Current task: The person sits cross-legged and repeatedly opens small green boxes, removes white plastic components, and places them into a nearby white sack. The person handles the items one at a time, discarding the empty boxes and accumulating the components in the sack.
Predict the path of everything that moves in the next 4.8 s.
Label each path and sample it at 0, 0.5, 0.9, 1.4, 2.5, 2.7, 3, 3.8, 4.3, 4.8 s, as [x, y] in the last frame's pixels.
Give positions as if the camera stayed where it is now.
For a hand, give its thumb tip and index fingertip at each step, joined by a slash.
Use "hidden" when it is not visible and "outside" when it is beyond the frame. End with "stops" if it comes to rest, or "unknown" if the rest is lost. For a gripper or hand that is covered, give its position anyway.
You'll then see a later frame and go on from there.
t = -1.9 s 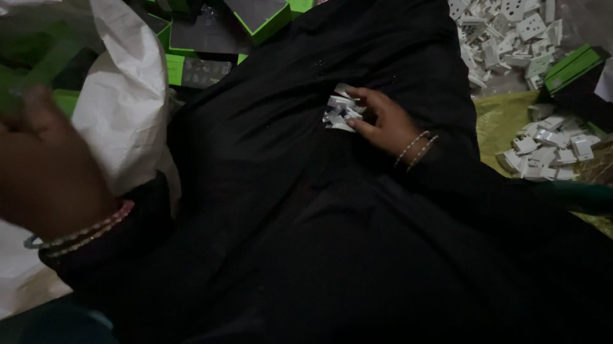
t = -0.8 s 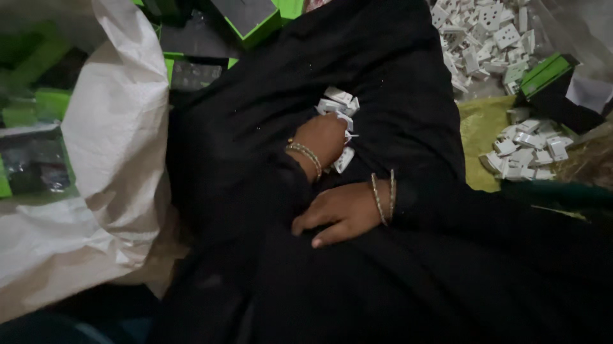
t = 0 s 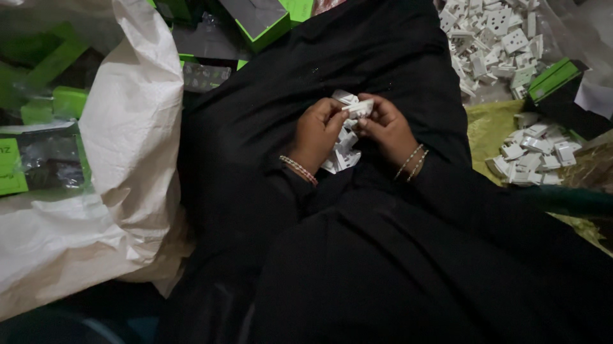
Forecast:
white plastic switch: [358, 109] [389, 107] [383, 120] [504, 56] hidden hidden hidden hidden hidden hidden
white plastic switch: hidden [349, 96] [349, 96] [349, 96] [369, 96] [415, 86] hidden hidden hidden hidden
white plastic switch: hidden hidden hidden hidden hidden [359, 105] [359, 105] [359, 109] [352, 112] [375, 116]
clear plastic wrapper: hidden hidden hidden hidden hidden hidden hidden hidden [350, 115] [375, 118]
left hand: [346, 113]/[344, 113] [328, 112]/[329, 107] [336, 122]/[337, 120] [343, 135]/[333, 125] [341, 118]/[335, 116] [339, 117]/[337, 114] [333, 112]/[328, 111] [336, 113]/[330, 108] [359, 126]/[347, 116] [352, 127]/[355, 116]
right hand: [361, 121]/[359, 100] [402, 98]/[386, 99] [393, 99]/[384, 98] [531, 37]/[525, 31] [374, 94]/[367, 77] [426, 65]/[409, 61] [512, 34]/[507, 26] [363, 116]/[358, 105] [363, 114]/[350, 102] [380, 92]/[362, 101]

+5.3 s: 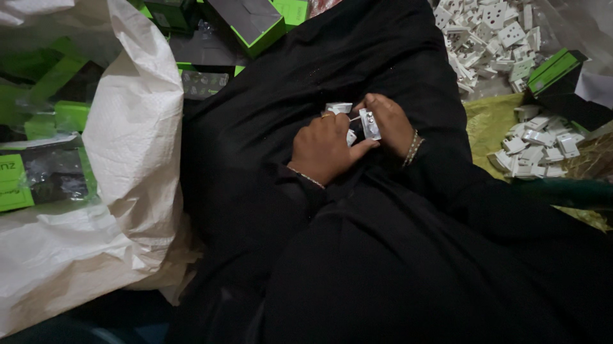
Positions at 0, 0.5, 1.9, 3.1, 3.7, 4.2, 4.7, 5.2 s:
white plastic switch: [369, 124] [366, 124] [366, 129] hidden hidden hidden [360, 146] [361, 139]
left hand: [374, 145]/[337, 129] [375, 146]/[346, 143] [373, 145]/[354, 151] [350, 122]/[344, 100] [357, 122]/[357, 108] [360, 135]/[362, 115] [360, 139]/[367, 128] [343, 129]/[362, 127]
right hand: [370, 97]/[358, 110] [368, 97]/[357, 113] [370, 99]/[357, 120] [338, 133]/[337, 125] [348, 140]/[347, 131] [353, 149]/[354, 143] [349, 157]/[341, 152] [358, 150]/[357, 158]

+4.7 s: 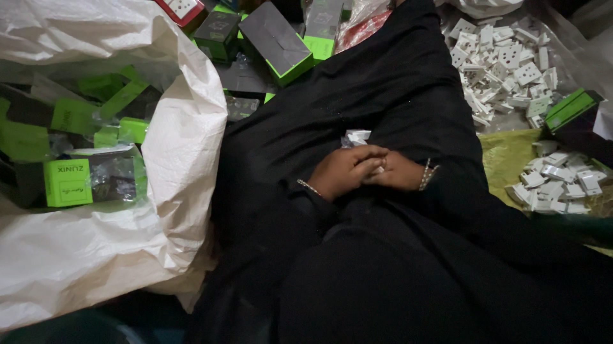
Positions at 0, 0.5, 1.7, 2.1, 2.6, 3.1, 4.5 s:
white plastic switch: [378, 169] [380, 161] [366, 159] [358, 153] [371, 160] [366, 149] [368, 161]
clear plastic wrapper: hidden hidden [361, 166] [356, 155] [350, 151] [345, 147] [359, 150]
left hand: [380, 161]/[386, 152] [364, 151]/[382, 150] [359, 146]/[363, 154] [350, 140]/[357, 145] [333, 130]/[337, 143] [336, 130]/[331, 143] [360, 154]/[357, 149]
right hand: [367, 179]/[359, 174] [376, 172]/[375, 180] [368, 160]/[364, 150] [369, 153]/[358, 141] [377, 161]/[361, 152] [374, 156]/[361, 140] [376, 160]/[368, 148]

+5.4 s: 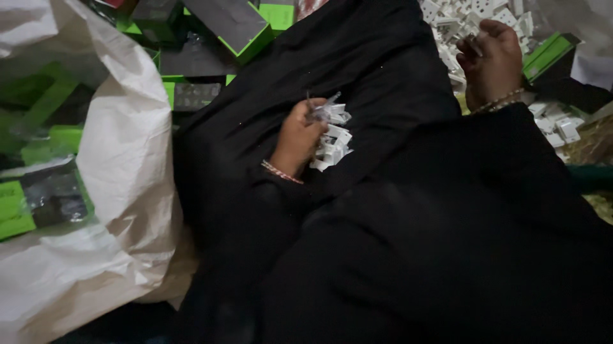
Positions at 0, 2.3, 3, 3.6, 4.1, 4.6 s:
white woven sack: [81, 182] outside outside outside outside outside
thin metal blade: [309, 100] hidden hidden hidden [321, 250] [309, 218]
left hand: [326, 123]/[326, 104] [103, 257]/[93, 255] outside outside [323, 260]/[316, 238] [312, 226]/[308, 214]
right hand: [479, 35]/[481, 20] [265, 28]/[227, 7] [48, 219]/outside unknown

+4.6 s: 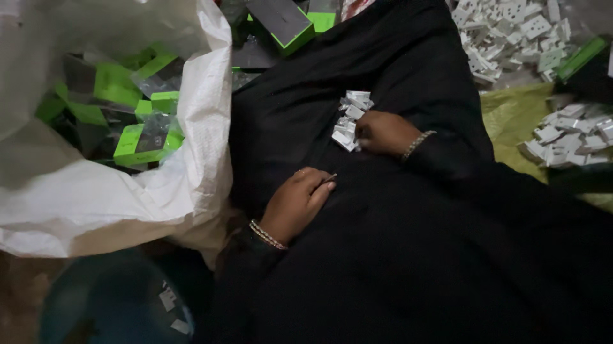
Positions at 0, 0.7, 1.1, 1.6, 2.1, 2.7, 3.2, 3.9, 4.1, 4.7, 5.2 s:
white plastic switch: [360, 136] [331, 155] [311, 156] [315, 140] [328, 131] [344, 145] [347, 143] [339, 156] [337, 155] [334, 166] [334, 165]
clear plastic wrapper: hidden [328, 157] [309, 160] [313, 145] [329, 134] [344, 147] [347, 145] [340, 158] [338, 157] hidden hidden
left hand: [332, 183]/[330, 178] [335, 173]/[320, 136] [319, 175]/[308, 162] [309, 170]/[296, 148] [302, 159]/[300, 154] [346, 177]/[298, 168] [348, 176]/[305, 176] [350, 179]/[321, 179] [345, 174]/[319, 172] [338, 178]/[328, 147] [327, 172]/[322, 139]
right hand: [363, 142]/[359, 132] [337, 161]/[328, 146] [322, 157]/[310, 133] [318, 133]/[316, 125] [329, 114]/[316, 113] [332, 119]/[330, 125] [334, 116]/[337, 126] [330, 127]/[332, 142] [333, 127]/[338, 139] [325, 143]/[325, 160] [321, 144]/[316, 155]

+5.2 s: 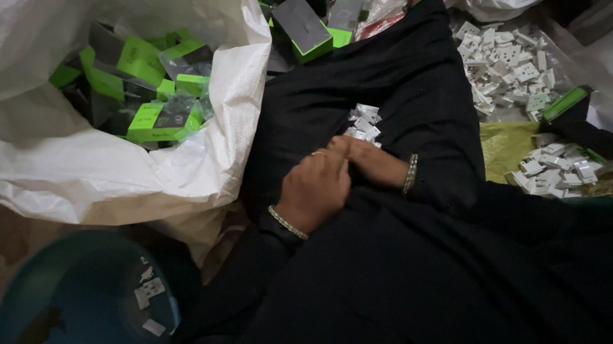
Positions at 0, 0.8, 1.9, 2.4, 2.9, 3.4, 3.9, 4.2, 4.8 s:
white plastic switch: [351, 160] [351, 159] [332, 150] [332, 146] [337, 146] [350, 134] [363, 118] [349, 136] [336, 165]
clear plastic wrapper: hidden hidden [330, 161] [330, 157] [337, 162] [337, 154] [338, 162] [325, 144] [331, 146]
left hand: [344, 166]/[344, 134] [345, 156]/[347, 146] [324, 149]/[324, 140] [320, 142]/[318, 137] [330, 150]/[330, 141] [322, 152]/[324, 144] [322, 167]/[329, 160] [314, 157]/[318, 149] [332, 161]/[329, 152]
right hand: [336, 142]/[328, 154] [338, 176]/[329, 166] [335, 156]/[321, 151] [342, 139]/[323, 140] [342, 138]/[331, 148] [358, 120]/[339, 126] [371, 110]/[356, 113] [354, 133]/[346, 115] [340, 163]/[323, 136]

